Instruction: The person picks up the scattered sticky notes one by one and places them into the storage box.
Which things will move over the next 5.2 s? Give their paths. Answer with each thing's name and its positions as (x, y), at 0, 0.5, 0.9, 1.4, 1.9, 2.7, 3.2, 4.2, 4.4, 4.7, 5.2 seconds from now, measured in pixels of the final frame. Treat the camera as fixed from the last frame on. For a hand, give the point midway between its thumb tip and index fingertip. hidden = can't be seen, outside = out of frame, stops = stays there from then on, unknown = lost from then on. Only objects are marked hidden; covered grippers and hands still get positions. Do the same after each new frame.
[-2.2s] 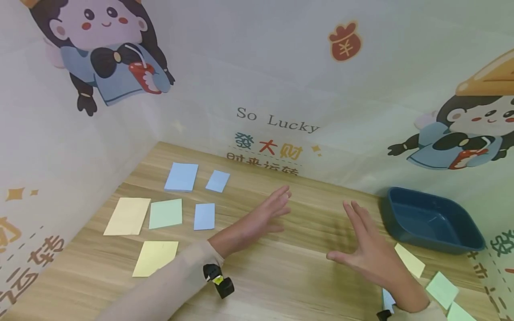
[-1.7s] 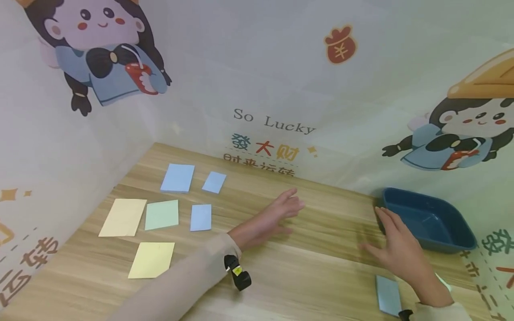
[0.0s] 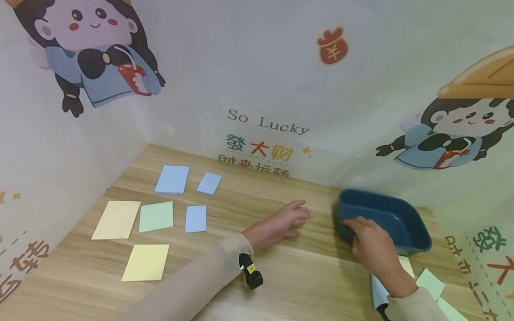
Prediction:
dark blue storage box: (382, 223) (362, 224) (347, 228) (336, 231) (311, 233) (288, 247) (283, 256) stops
left hand: (299, 204) (300, 207) (296, 212) (287, 214) (267, 215) (240, 223) (234, 228) (230, 235) stops
right hand: (337, 225) (317, 232) (302, 238) (300, 245) (319, 247) (318, 259) (315, 269) (338, 268) (350, 271) (362, 280) (362, 284)

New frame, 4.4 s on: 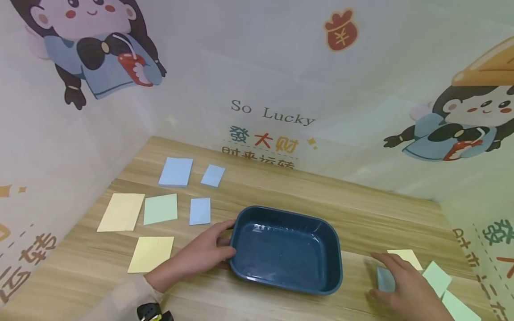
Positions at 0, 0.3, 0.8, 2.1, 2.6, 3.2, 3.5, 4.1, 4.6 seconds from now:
small blue sticky note pad: (387, 282) (390, 284) (390, 284) (376, 278) (365, 262) (346, 244) (327, 242) (295, 239) (279, 239)
right hand: (354, 264) (367, 273) (367, 277) (359, 272) (353, 260) (336, 240) (318, 237) (287, 233) (273, 233)

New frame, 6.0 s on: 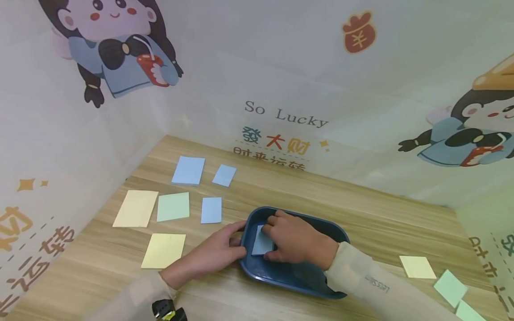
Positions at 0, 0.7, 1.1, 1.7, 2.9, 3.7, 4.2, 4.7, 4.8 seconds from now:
right hand: (260, 238) (257, 240) (256, 240) (257, 241) (279, 236) (326, 234) (369, 239) (400, 254) (401, 257)

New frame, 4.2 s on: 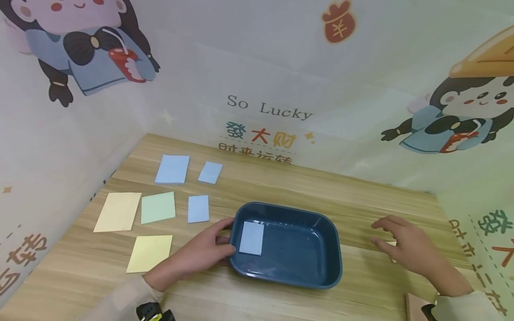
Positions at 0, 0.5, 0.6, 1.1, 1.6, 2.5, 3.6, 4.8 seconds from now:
right hand: (356, 230) (385, 242) (387, 245) (383, 248) (381, 245) (378, 241) (377, 237) (372, 236)

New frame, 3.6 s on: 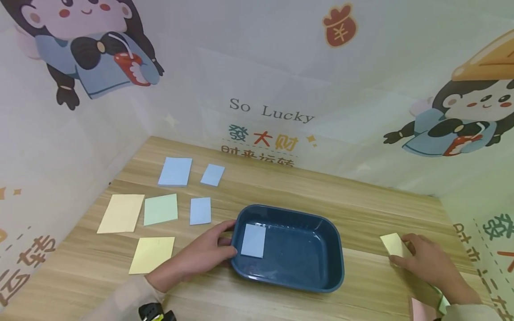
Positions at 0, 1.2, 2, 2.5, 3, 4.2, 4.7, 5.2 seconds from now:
small yellow sticky note pad: (395, 246) (395, 249) (388, 247) (388, 244) (377, 237) (322, 235) (302, 235) (286, 238)
right hand: (380, 240) (375, 239) (373, 241) (372, 240) (361, 235) (311, 231) (293, 233) (280, 234)

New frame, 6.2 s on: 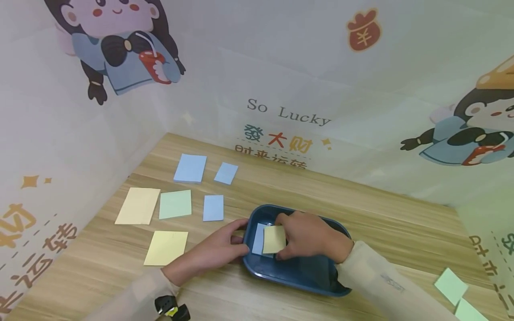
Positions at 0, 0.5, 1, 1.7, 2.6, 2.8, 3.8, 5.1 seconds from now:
small yellow sticky note pad: (275, 239) (267, 238) stops
small green sticky note pad: (451, 286) (451, 286) (451, 286) (451, 286) (451, 286) (451, 286) hidden (441, 269)
right hand: (270, 236) (263, 235) (262, 237) (263, 237) (332, 223) (354, 225) unknown

